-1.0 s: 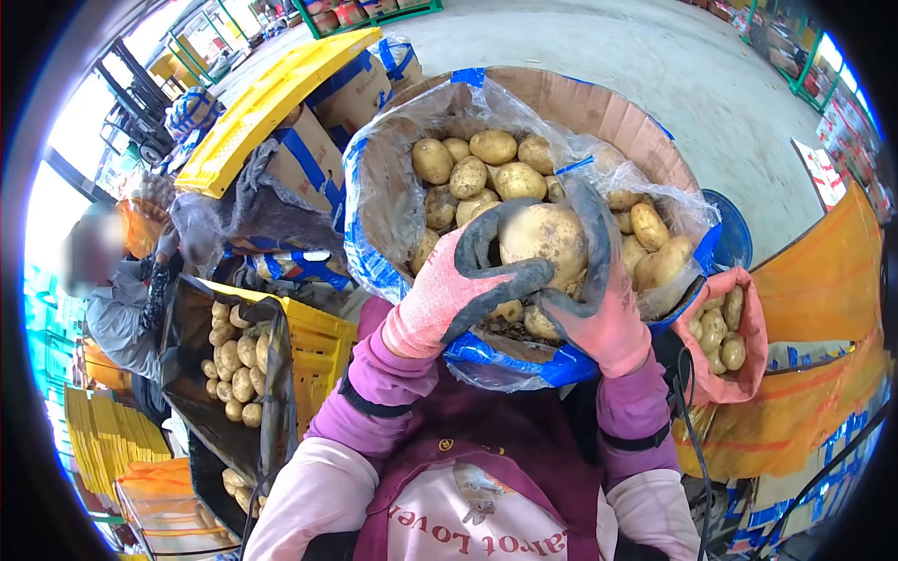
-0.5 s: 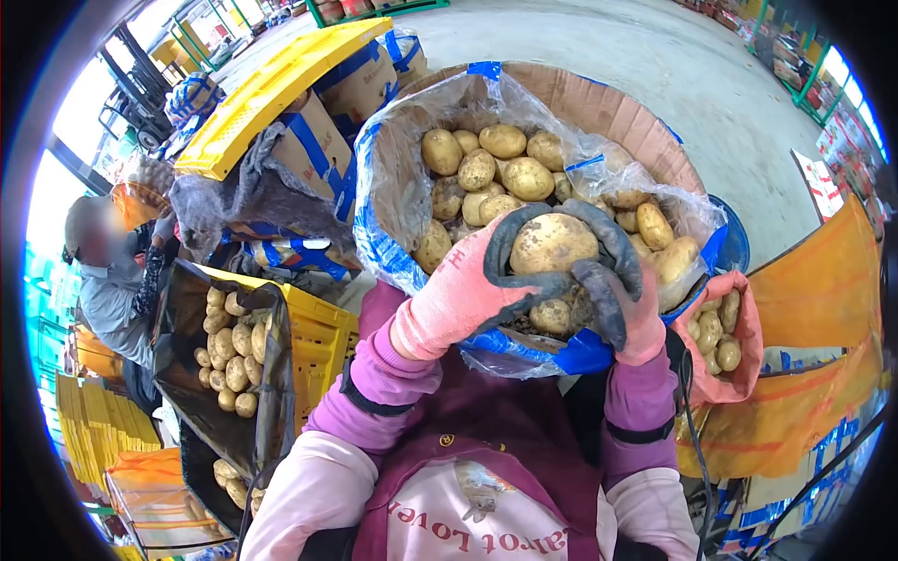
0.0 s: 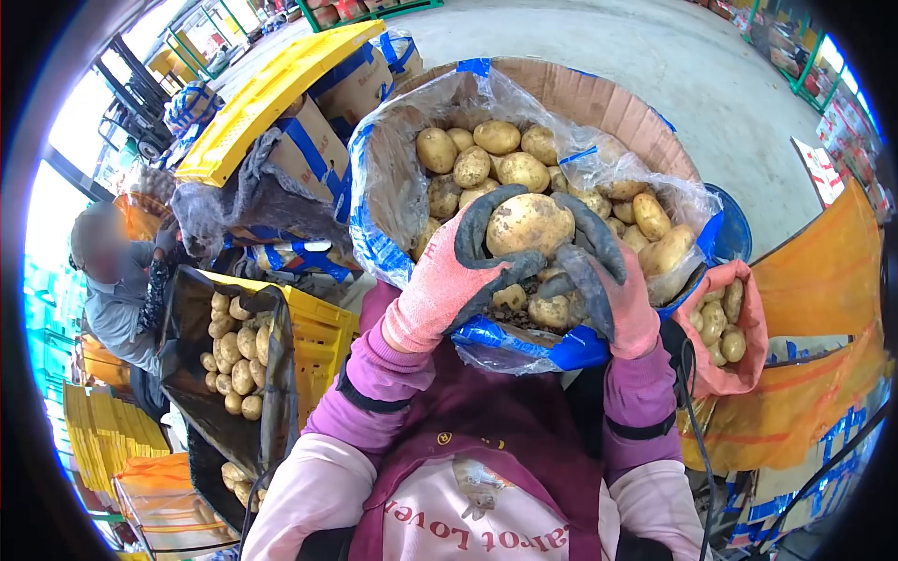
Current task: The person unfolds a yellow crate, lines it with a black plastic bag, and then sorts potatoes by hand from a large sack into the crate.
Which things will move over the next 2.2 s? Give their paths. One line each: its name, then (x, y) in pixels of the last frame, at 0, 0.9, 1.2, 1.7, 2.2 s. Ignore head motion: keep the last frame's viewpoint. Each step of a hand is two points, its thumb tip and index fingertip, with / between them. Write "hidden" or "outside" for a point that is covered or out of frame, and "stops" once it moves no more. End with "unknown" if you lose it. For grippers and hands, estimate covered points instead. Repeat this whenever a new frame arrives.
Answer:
large round potato: (530, 229) (538, 228) (542, 236) (408, 229) (237, 333)
left hand: (533, 267)/(518, 195) (521, 271)/(530, 192) (517, 277)/(533, 208) (372, 227)/(398, 180) (233, 329)/(224, 314)
right hand: (566, 257)/(557, 214) (591, 245)/(571, 209) (585, 245)/(570, 216) (565, 246)/(556, 238) (561, 244)/(554, 228)

